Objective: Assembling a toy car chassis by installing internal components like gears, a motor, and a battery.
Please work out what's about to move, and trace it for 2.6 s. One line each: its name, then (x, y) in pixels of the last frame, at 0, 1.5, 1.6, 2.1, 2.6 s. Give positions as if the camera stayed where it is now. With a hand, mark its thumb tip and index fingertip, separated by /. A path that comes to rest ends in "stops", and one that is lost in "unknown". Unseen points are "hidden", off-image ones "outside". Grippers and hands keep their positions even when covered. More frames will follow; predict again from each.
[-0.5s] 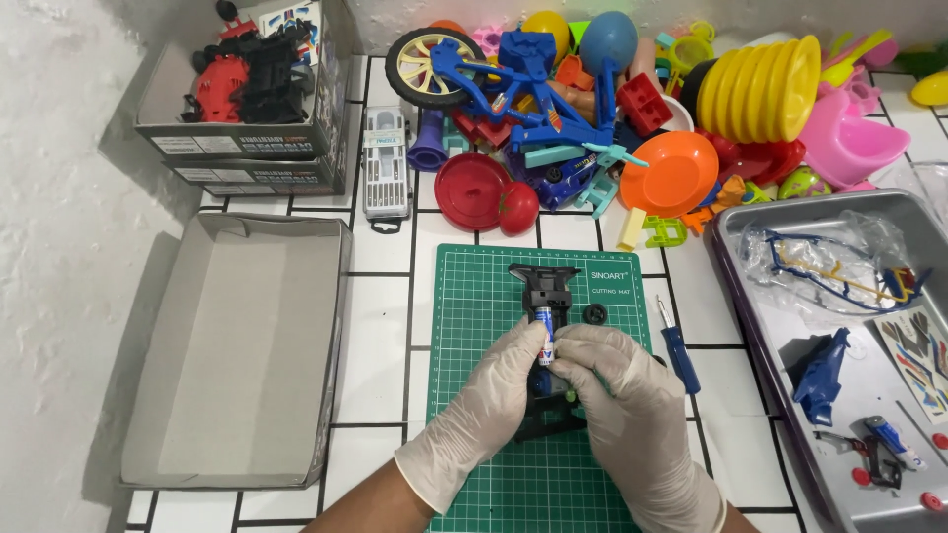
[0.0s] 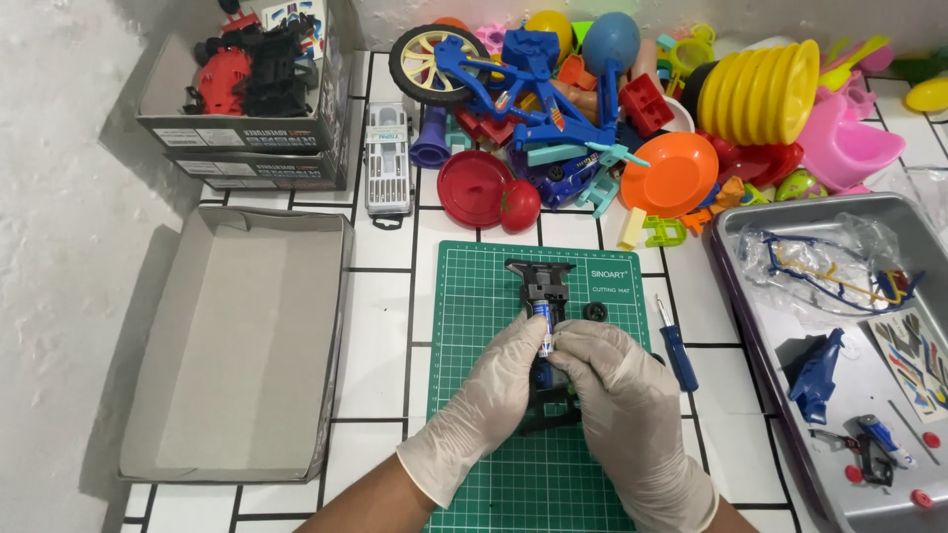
left hand: (541, 319)/(576, 325) (543, 327)/(575, 309) (541, 327)/(570, 294) (541, 327)/(569, 299) (543, 324)/(572, 303)
right hand: (558, 348)/(555, 340) (559, 373)/(559, 349) (551, 382)/(551, 352) (545, 386)/(546, 354) (546, 389)/(546, 359)

